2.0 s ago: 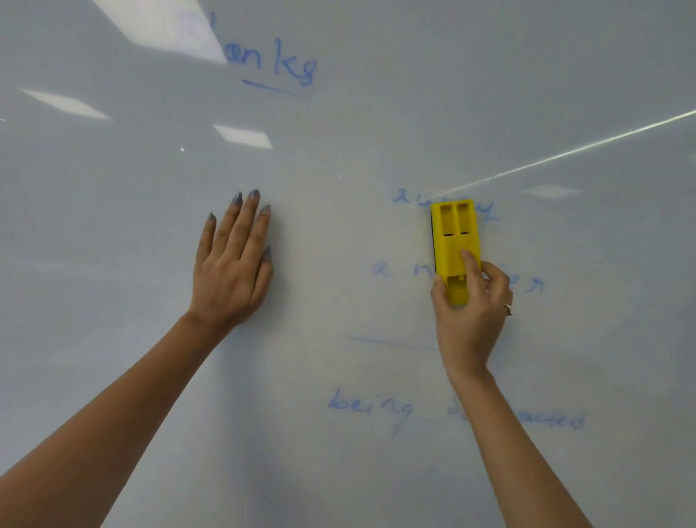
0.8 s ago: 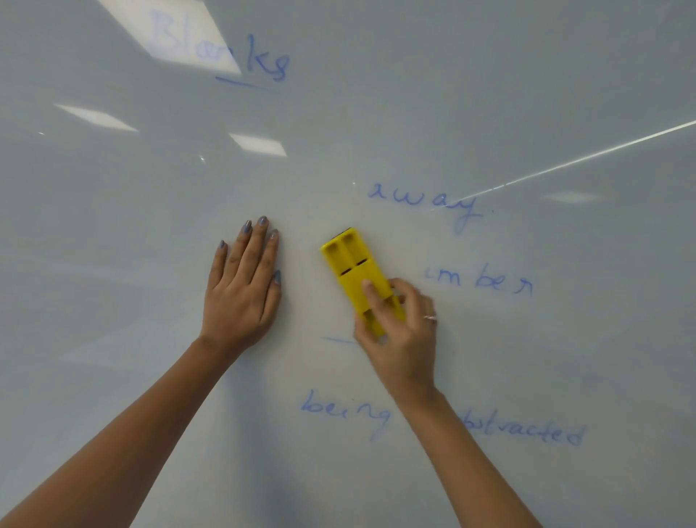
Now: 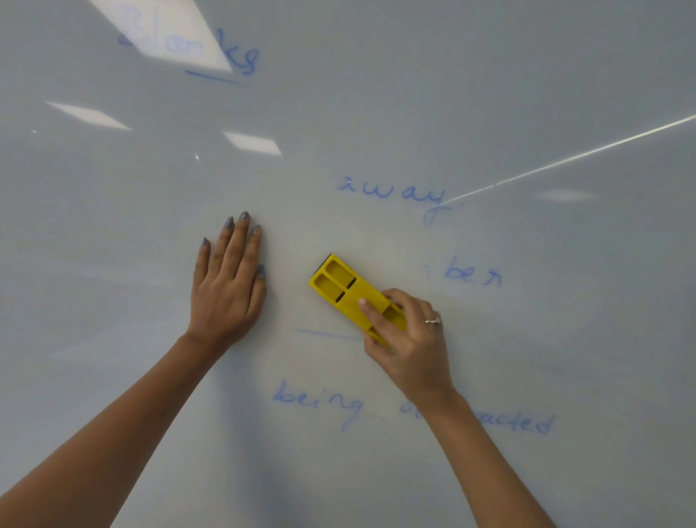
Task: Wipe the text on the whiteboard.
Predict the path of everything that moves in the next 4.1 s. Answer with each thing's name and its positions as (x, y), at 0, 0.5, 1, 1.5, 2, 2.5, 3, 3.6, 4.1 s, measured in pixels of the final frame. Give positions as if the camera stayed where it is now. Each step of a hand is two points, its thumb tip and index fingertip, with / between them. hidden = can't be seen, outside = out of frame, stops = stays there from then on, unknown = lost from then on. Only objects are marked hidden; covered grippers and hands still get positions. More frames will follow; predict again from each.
yellow whiteboard eraser: (360, 299) (431, 283) (521, 278) (415, 300) (511, 225) (397, 216) (353, 208) (487, 183) (384, 224)
left hand: (253, 266)/(250, 226) (256, 267)/(250, 227) (254, 267)/(250, 228) (251, 267)/(250, 228) (250, 247)/(245, 208) (248, 237)/(242, 197) stops
right hand: (372, 325)/(363, 293) (421, 312)/(433, 281) (498, 304)/(526, 279) (422, 327)/(424, 297) (479, 249)/(518, 224) (399, 249)/(405, 212) (349, 244)/(359, 206) (455, 208)/(494, 186) (393, 254)/(392, 217)

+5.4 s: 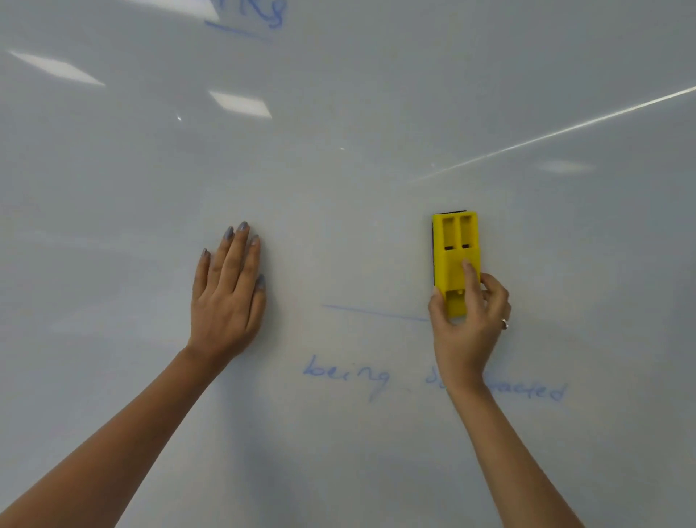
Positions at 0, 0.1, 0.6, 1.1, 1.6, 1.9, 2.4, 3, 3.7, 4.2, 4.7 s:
yellow whiteboard eraser: (457, 263) (410, 271) (413, 277) (323, 343) (428, 302) (422, 326) (414, 300) (371, 319) (380, 340) (377, 391) (330, 419)
left hand: (251, 274)/(248, 236) (247, 287)/(241, 249) (240, 293)/(236, 257) (238, 294)/(236, 258) (240, 293)/(237, 257) (241, 296)/(237, 258) (243, 345)/(236, 311) stops
right hand: (436, 291)/(462, 262) (394, 301)/(413, 270) (408, 305)/(419, 274) (345, 361)/(324, 343) (426, 331)/(436, 301) (434, 350)/(432, 321) (408, 329)/(420, 302) (385, 344)/(375, 320) (395, 359)/(386, 338) (396, 406)/(384, 388) (353, 427)/(330, 416)

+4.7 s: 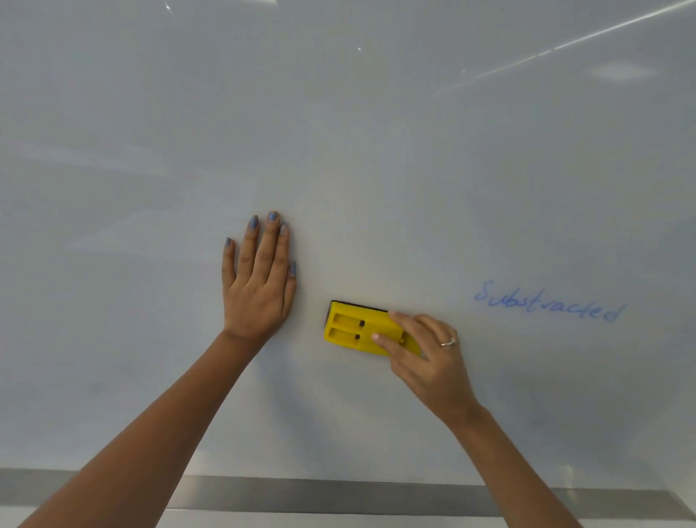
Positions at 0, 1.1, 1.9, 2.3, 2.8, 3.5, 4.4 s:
yellow whiteboard eraser: (374, 331) (405, 336) (477, 342) (543, 261) (526, 327) (564, 341) (624, 284)
left hand: (282, 258)/(275, 223) (281, 260)/(282, 221) (419, 272)/(433, 238) stops
right hand: (397, 339)/(376, 328) (428, 340)/(404, 331) (495, 348)/(477, 339) (545, 285)/(558, 258) (543, 337)/(532, 322) (584, 348)/(571, 337) (633, 306)/(644, 281)

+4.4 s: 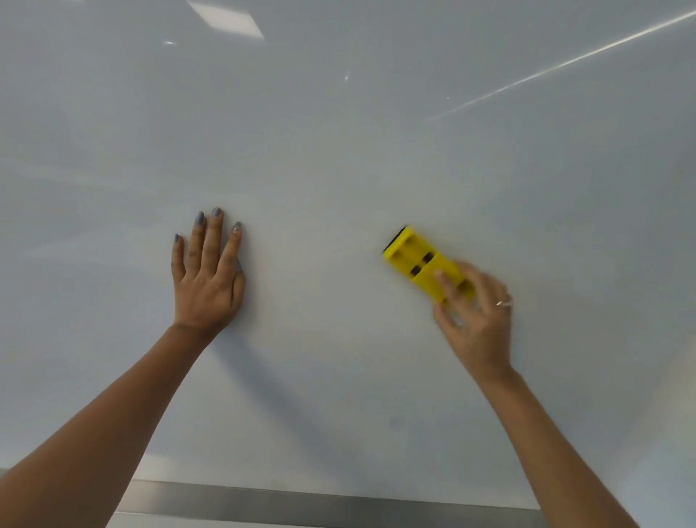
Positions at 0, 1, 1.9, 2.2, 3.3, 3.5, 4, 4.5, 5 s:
yellow whiteboard eraser: (428, 269) (374, 150) (247, 82) outside outside outside outside outside outside
left hand: (226, 259)/(229, 220) (42, 88)/(34, 37) outside outside outside outside outside outside outside
right hand: (442, 293)/(440, 265) (361, 187)/(381, 148) (238, 130)/(253, 77) (125, 3)/outside outside outside outside outside outside

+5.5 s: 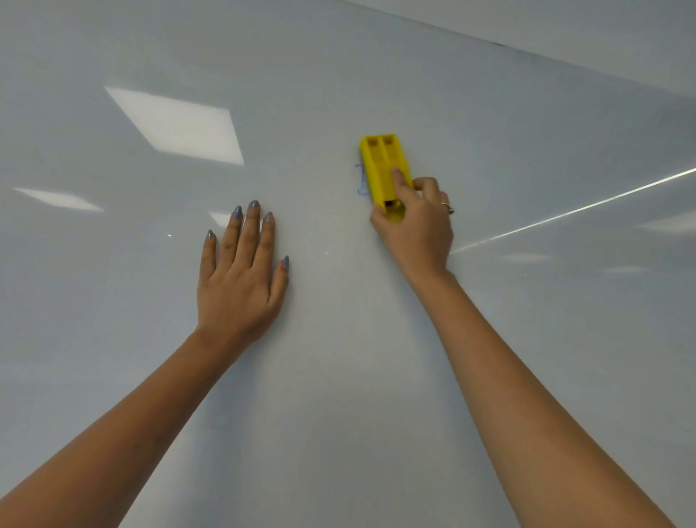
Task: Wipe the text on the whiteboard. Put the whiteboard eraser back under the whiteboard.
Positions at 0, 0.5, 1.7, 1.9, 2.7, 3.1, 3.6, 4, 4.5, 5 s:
yellow whiteboard eraser: (386, 174) (444, 180) (444, 172) (525, 202) (344, 316) (446, 323) (362, 516) outside outside outside
left hand: (278, 258)/(262, 215) (277, 259)/(262, 215) (276, 261)/(261, 217) (276, 261)/(262, 217) (266, 272)/(260, 234) (261, 380)/(253, 334) outside/(286, 444) outside outside outside
right hand: (379, 208)/(395, 168) (431, 204)/(456, 170) (437, 202)/(457, 164) (507, 226)/(531, 206) (348, 351)/(351, 310) (431, 356)/(452, 322) outside/(370, 503) outside outside outside

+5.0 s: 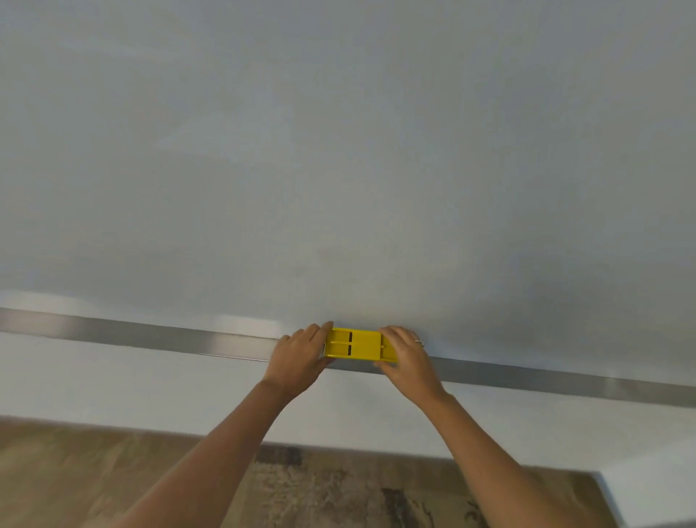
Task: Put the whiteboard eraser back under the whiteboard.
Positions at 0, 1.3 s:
left hand: (335, 350)/(329, 316) (326, 361)/(319, 338)
right hand: (375, 362)/(379, 330) (366, 366)/(371, 343)

